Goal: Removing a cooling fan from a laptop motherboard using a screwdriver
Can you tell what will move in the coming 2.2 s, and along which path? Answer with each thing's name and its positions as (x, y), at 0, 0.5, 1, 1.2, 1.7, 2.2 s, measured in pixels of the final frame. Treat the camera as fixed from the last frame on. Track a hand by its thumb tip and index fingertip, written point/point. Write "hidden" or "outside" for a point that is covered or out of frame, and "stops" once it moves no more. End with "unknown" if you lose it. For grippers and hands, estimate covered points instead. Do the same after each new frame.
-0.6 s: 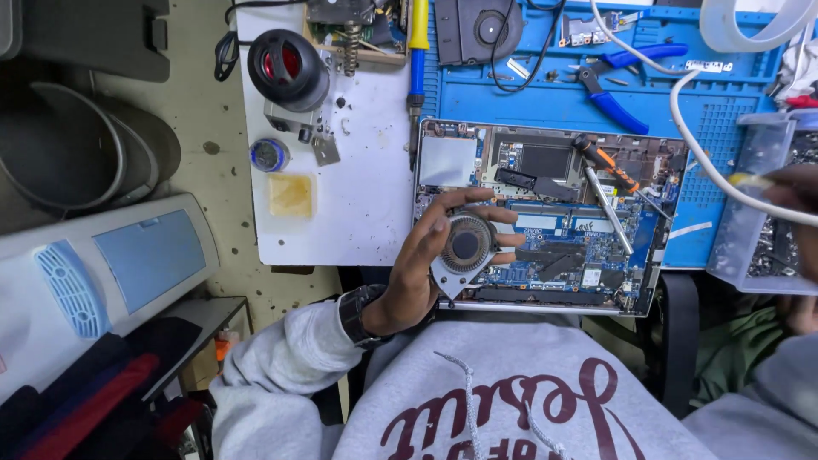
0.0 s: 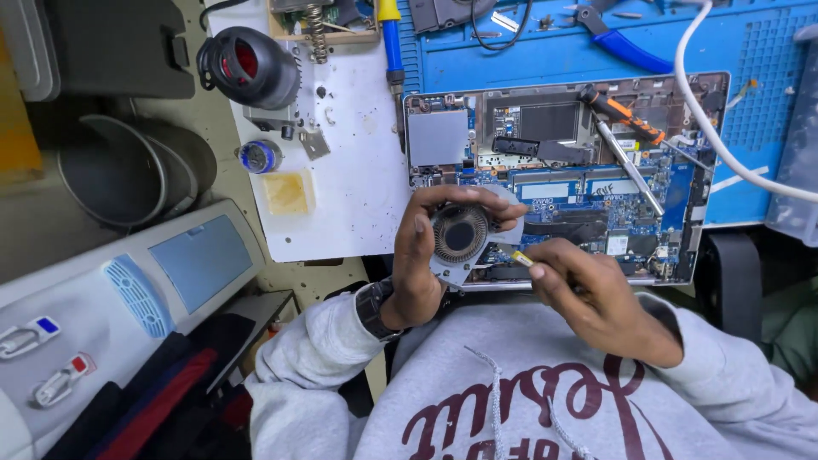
laptop cooling fan: (459, 236) (470, 243) (474, 250) (475, 251) (483, 260) (481, 251)
left hand: (423, 221)/(472, 200) (434, 236)/(483, 214) (431, 244)/(489, 223) (438, 244)/(495, 226) (459, 243)/(519, 242) (457, 232)/(513, 232)
right hand: (538, 273)/(524, 264) (524, 266)/(507, 263) (523, 267)/(511, 268) (520, 266)/(511, 280) (522, 269)/(510, 287) (519, 267)/(499, 268)

